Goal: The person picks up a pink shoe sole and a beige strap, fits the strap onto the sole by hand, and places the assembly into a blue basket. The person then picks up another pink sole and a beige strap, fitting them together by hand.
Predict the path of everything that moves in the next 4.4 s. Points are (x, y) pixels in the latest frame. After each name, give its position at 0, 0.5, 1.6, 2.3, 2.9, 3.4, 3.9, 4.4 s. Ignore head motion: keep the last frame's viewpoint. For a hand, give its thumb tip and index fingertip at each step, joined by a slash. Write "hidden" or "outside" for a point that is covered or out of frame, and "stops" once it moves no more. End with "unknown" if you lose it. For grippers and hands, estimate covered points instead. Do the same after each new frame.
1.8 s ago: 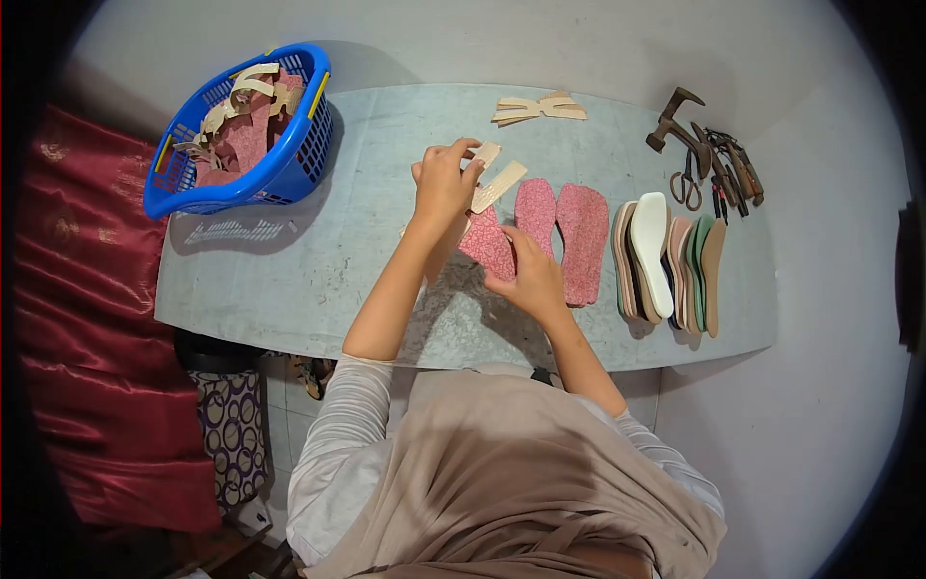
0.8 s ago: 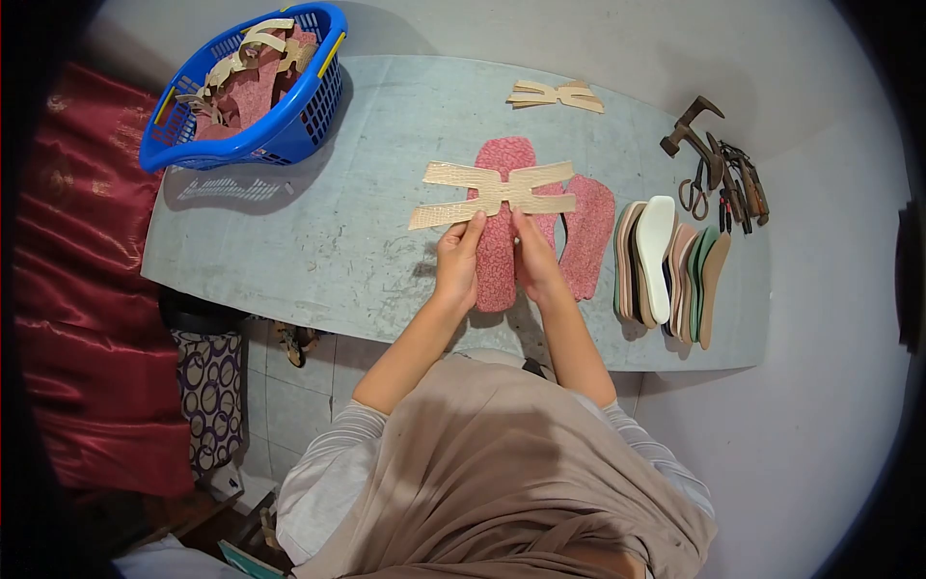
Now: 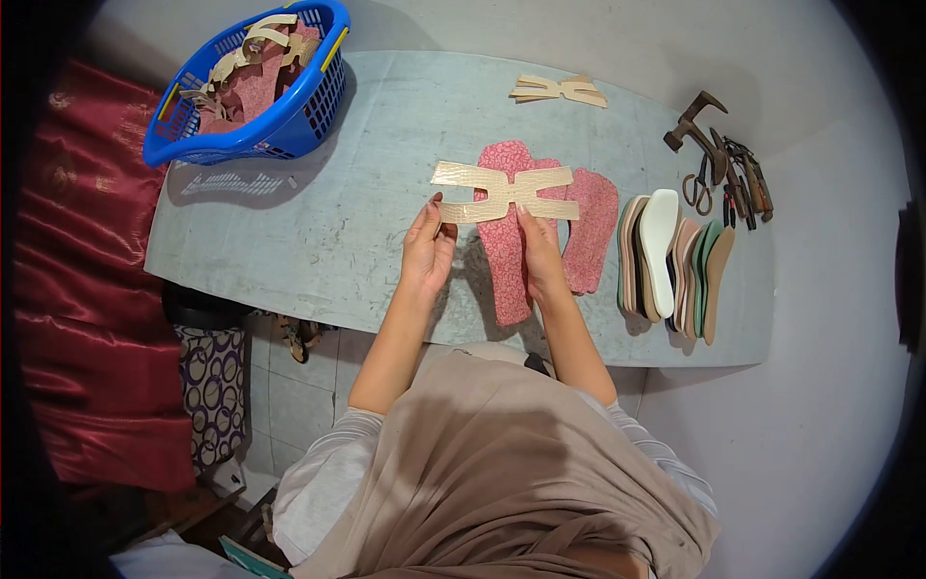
pink shoe sole: (503, 232) (490, 238) (473, 241) (483, 245) (495, 252) (509, 243) (494, 251) (503, 246)
beige H-shaped strap: (511, 193) (494, 199) (462, 199) (469, 211) (499, 219) (521, 212) (496, 219) (509, 209)
left hand: (429, 205)/(437, 195) (460, 211)/(476, 205) (445, 217)/(446, 210) (455, 222)/(454, 215) (471, 225)/(475, 220) (457, 225)/(459, 203) (452, 199)/(454, 191) (483, 230)/(488, 213)
right hand: (524, 207)/(504, 212) (507, 210)/(489, 219) (539, 208)/(533, 203) (511, 220)/(494, 209) (500, 223)/(502, 213) (518, 217)/(515, 210) (499, 230)/(494, 221) (510, 221)/(507, 213)

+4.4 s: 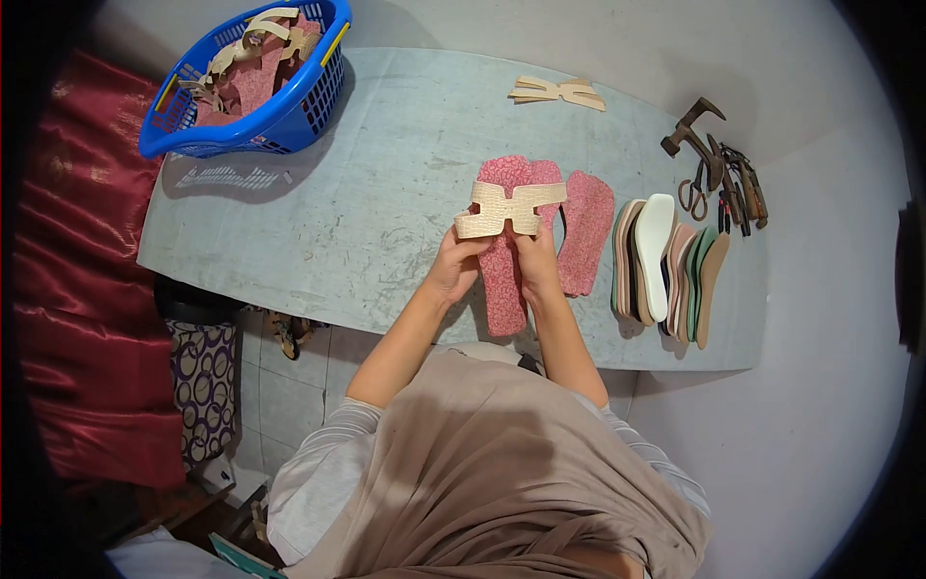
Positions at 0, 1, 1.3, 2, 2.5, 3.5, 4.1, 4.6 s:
pink shoe sole: (501, 246) (492, 254) (490, 251) (483, 248) (488, 253) (488, 256) (501, 261) (499, 265)
beige H-shaped strap: (508, 208) (490, 218) (489, 213) (472, 209) (481, 213) (494, 222) (505, 224) (507, 229)
left hand: (481, 229)/(487, 213) (478, 215)/(482, 207) (476, 215)/(478, 207) (466, 210)/(466, 198) (473, 213)/(476, 205) (481, 220)/(482, 208) (493, 235)/(491, 219) (492, 239)/(493, 220)
right hand: (508, 221)/(505, 212) (541, 197)/(531, 191) (531, 195)/(508, 194) (556, 188)/(507, 188) (539, 186)/(523, 186) (525, 211)/(512, 203) (521, 196)/(514, 202) (521, 197)/(515, 204)

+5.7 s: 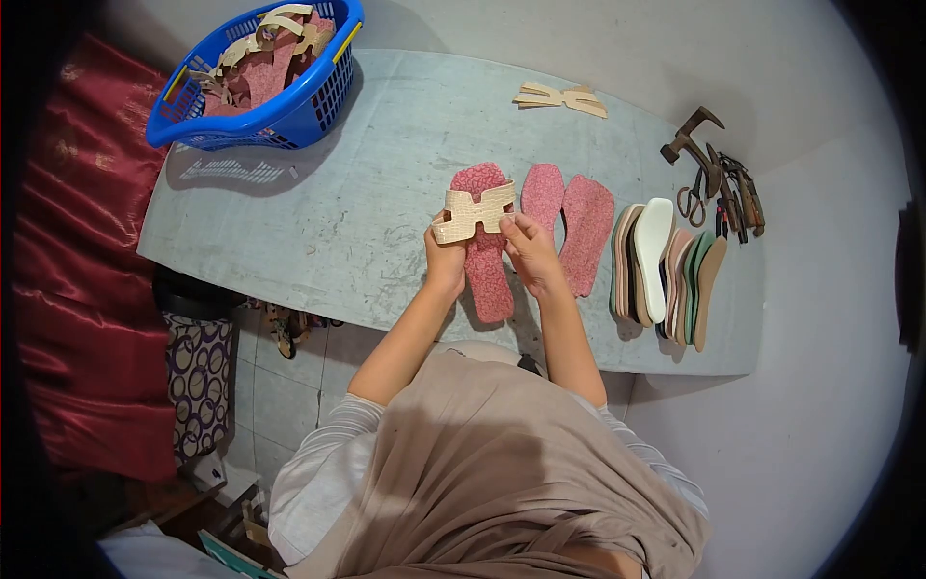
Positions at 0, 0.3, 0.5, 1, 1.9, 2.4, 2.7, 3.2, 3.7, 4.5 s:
pink shoe sole: (485, 245) (485, 245) (491, 246) (492, 248) (491, 248) (492, 248) (500, 243) stops
beige H-shaped strap: (477, 211) (475, 212) (488, 219) (486, 215) (475, 203) (498, 202) (512, 199) stops
left hand: (469, 211)/(469, 202) (470, 215)/(470, 205) (482, 223)/(483, 212) (481, 219)/(477, 207) (470, 213)/(472, 204) (470, 214)/(472, 211) (474, 216)/(467, 196) (475, 217)/(482, 205) (490, 222)/(496, 215) (497, 225)/(493, 215)
right hand: (502, 219)/(492, 212) (500, 218)/(490, 208) (500, 220)/(496, 211) (499, 221)/(492, 214) (499, 232)/(490, 212) (496, 222)/(495, 214) (508, 217)/(506, 209) stops

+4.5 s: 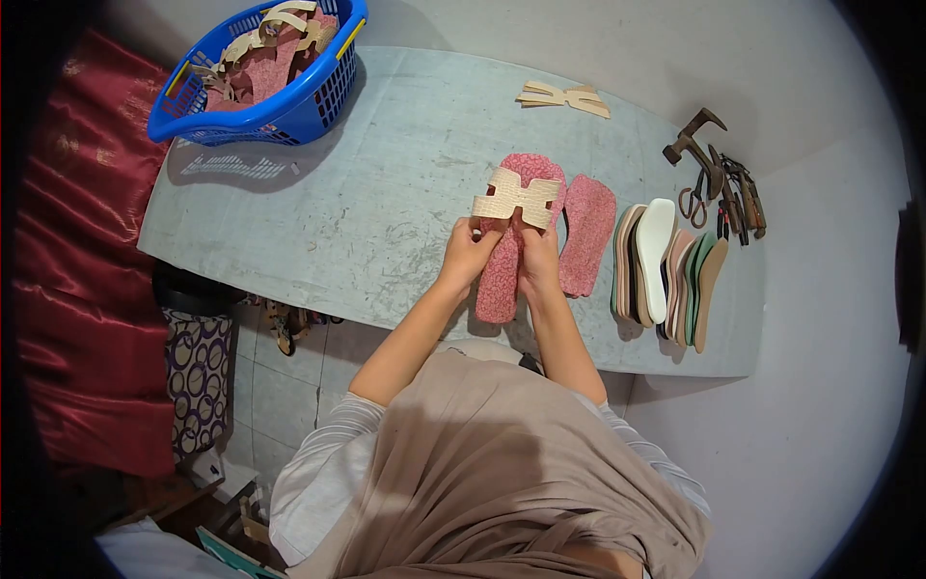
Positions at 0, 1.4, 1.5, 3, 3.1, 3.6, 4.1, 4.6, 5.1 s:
pink shoe sole: (508, 240) (494, 252) (494, 254) (432, 236) (403, 225) (243, 143) (227, 77) (239, 108) (239, 117)
beige H-shaped strap: (521, 197) (501, 213) (501, 213) (423, 193) (391, 180) (222, 112) (197, 62) (209, 102) (213, 103)
left hand: (500, 223)/(495, 214) (485, 212)/(492, 201) (485, 212)/(493, 201) (414, 207)/(400, 183) (381, 196)/(369, 173) (219, 142)/(208, 117) (168, 168)/(168, 158) (200, 226)/(201, 220) (206, 219)/(209, 215)
right hand: (515, 213)/(515, 203) (501, 223)/(502, 208) (502, 224)/(501, 209) (431, 212)/(428, 200) (399, 200)/(396, 192) (236, 122)/(238, 117) (203, 72)/(207, 67) (213, 110)/(227, 102) (222, 113)/(234, 99)

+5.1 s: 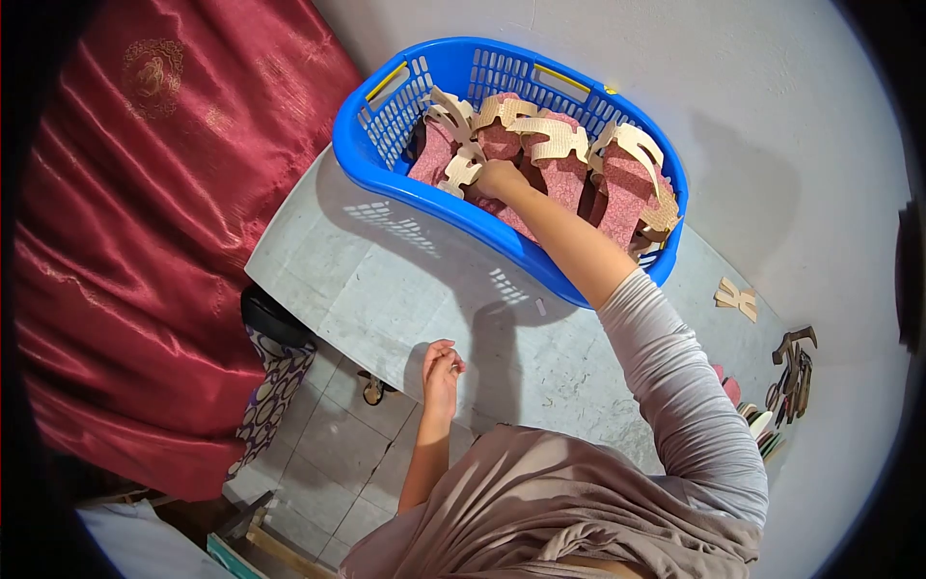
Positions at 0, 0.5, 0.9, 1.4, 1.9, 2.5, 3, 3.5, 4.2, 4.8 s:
pink shoe sole: (731, 391) (731, 391) (731, 391) (731, 391) (717, 420) (692, 392) (664, 394) (665, 396) (670, 410) (669, 413)
beige H-shaped strap: (738, 300) (738, 300) (738, 300) (738, 300) (738, 300) (738, 300) (738, 298) (738, 295) (774, 357) (719, 436)
left hand: (449, 354)/(449, 346) (459, 363)/(459, 354) (527, 369)/(527, 361) (661, 419)/(661, 413) (693, 449)/(693, 446) (706, 411)/(701, 397) (676, 407)/(671, 395) (678, 405)/(671, 393) (679, 423)/(670, 414) (704, 426)/(702, 422)
right hand: (474, 194)/(486, 177) (504, 203)/(511, 189) (651, 329)/(641, 315) (712, 447)/(713, 439) (707, 437)/(727, 431) (715, 419)/(716, 403) (730, 301)/(730, 292) (746, 296)/(745, 294) (791, 369)/(787, 367) (769, 423)/(753, 435)

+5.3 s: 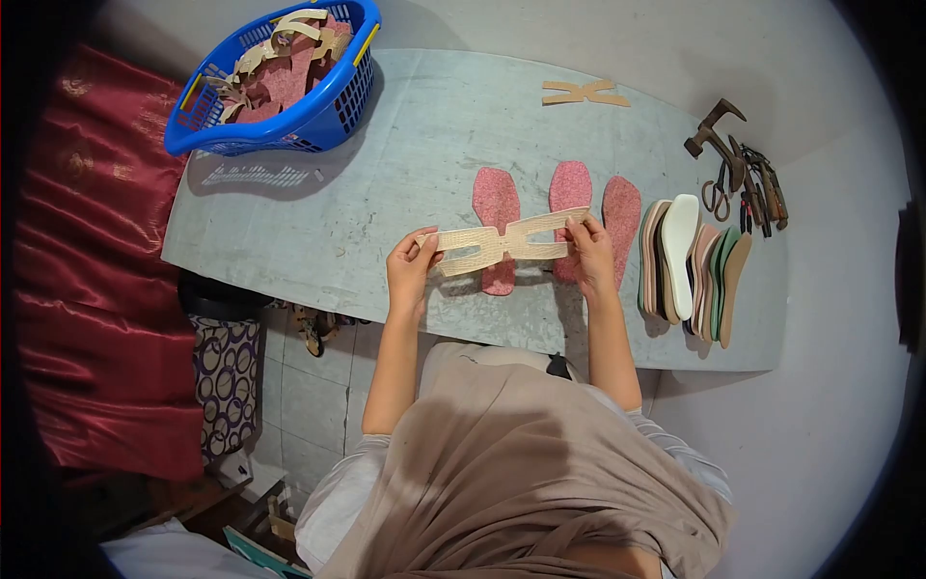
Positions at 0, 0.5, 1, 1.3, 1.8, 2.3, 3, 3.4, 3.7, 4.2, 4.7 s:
pink shoe sole: (496, 227) (496, 227) (496, 227) (496, 227) (490, 223) (466, 210) (466, 211) (468, 215) (464, 221) stops
beige H-shaped strap: (505, 243) (483, 228) (448, 223) (401, 233) (392, 216) (414, 188) (484, 177) (491, 170) (481, 173) (480, 169) (463, 176)
left hand: (430, 234)/(436, 230) (410, 217)/(416, 216) (457, 232)/(456, 209) (395, 192)/(408, 190) (372, 187)/(376, 176) (398, 150)/(403, 147) (423, 187)/(412, 179) (430, 193)/(425, 187) (421, 185)/(430, 183) (443, 196)/(448, 184) (446, 205)/(445, 195)
right hand: (575, 216)/(566, 217) (565, 195)/(554, 199) (457, 213)/(448, 207) (487, 191)/(520, 179) (477, 232)/(495, 220) (476, 199)/(461, 203) (468, 204)/(462, 195) (487, 184)/(471, 189) (474, 190)/(459, 202) (469, 191)/(460, 192) (542, 182)/(527, 176)

